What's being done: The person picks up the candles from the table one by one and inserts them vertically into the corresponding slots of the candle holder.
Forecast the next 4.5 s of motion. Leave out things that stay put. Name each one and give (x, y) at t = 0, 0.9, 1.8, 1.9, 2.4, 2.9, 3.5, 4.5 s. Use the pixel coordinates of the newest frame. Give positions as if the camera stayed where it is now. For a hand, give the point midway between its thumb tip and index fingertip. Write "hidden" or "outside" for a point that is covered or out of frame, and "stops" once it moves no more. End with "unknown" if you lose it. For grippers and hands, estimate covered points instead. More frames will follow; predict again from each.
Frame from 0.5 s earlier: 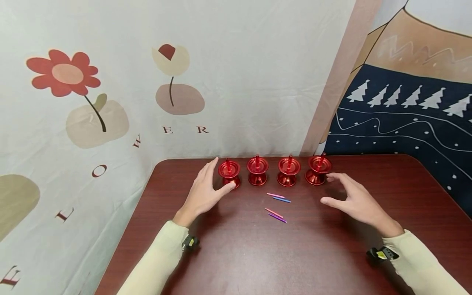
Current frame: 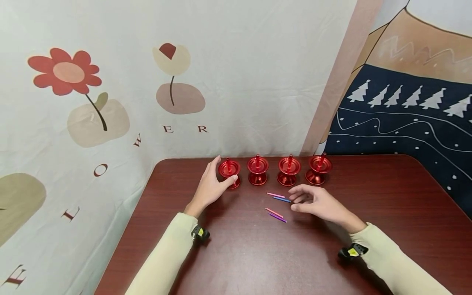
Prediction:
salmon-red candle: (274, 212) (274, 212) (273, 212) (273, 212) (272, 212) (264, 202) (256, 189) (237, 163)
left hand: (221, 166) (224, 166) (223, 166) (223, 166) (223, 166) (224, 166) (224, 166) (227, 174)
right hand: (285, 201) (268, 213) (270, 214) (271, 215) (270, 215) (262, 206) (252, 195) (232, 162)

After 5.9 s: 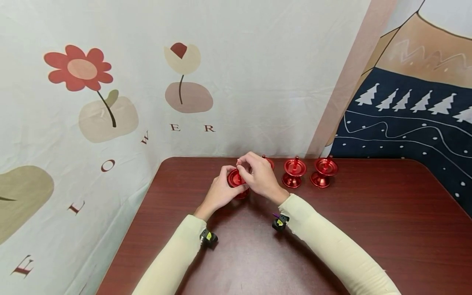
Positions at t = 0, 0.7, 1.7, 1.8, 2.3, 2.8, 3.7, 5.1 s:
left hand: (234, 177) (234, 177) (233, 174) (233, 173) (232, 171) (231, 171) (245, 179) (259, 163)
right hand: (232, 166) (232, 167) (245, 177) (250, 179) (267, 187) (276, 205) (276, 220) (281, 221)

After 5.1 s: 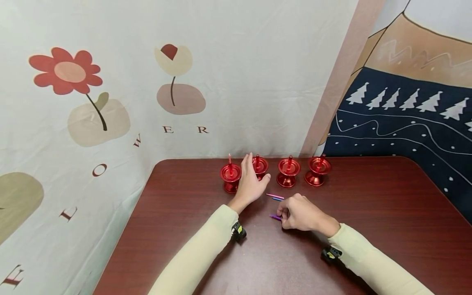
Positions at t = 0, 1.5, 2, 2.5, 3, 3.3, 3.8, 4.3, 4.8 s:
purple candle: (278, 219) (269, 161) (264, 156) (262, 158) stops
right hand: (277, 221) (262, 165) (258, 158) (257, 159) (256, 160) (256, 160) (257, 164) (269, 178) (278, 195)

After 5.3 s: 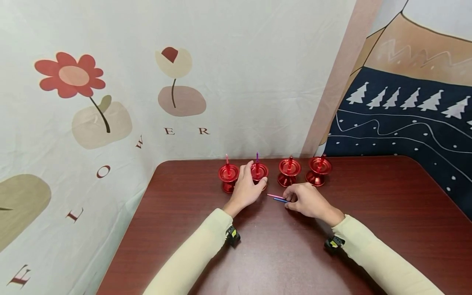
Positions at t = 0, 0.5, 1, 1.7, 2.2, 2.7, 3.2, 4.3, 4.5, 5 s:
blue candle: (282, 200) (282, 204) (286, 208) (296, 200) (305, 192) (308, 183) (306, 171) (296, 153) stops
left hand: (252, 169) (252, 168) (254, 171) (267, 176) (278, 171) (279, 165) (283, 164) (285, 168) stops
right hand: (279, 203) (281, 204) (287, 210) (294, 204) (300, 198) (303, 188) (300, 176) (289, 155) (289, 156) (287, 158)

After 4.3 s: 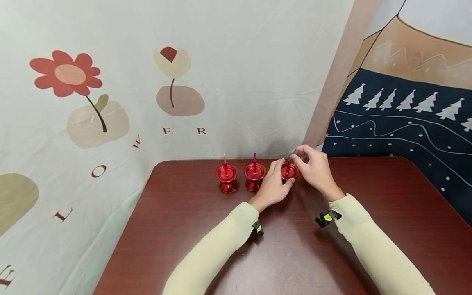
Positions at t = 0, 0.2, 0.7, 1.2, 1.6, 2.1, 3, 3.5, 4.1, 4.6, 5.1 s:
pink candle: hidden hidden hidden hidden hidden hidden hidden (305, 203) (324, 187) (330, 163) (328, 164)
left hand: (283, 168) (283, 169) (282, 170) (277, 174) (273, 180) (271, 184) (280, 186) (296, 189) (306, 181) (310, 173) (309, 172)
right hand: (287, 155) (287, 156) (285, 158) (287, 167) (284, 182) (272, 194) (277, 203) (301, 207) (320, 192) (324, 165) (322, 166)

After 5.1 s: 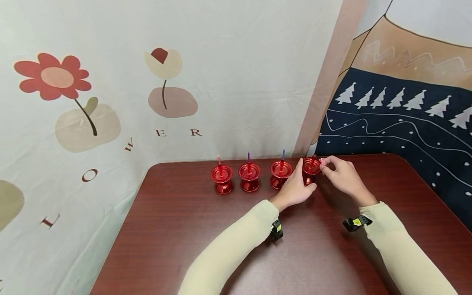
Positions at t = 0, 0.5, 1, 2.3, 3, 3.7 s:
right hand: (316, 165) (318, 169) (320, 165) (312, 163) (307, 173) (304, 174)

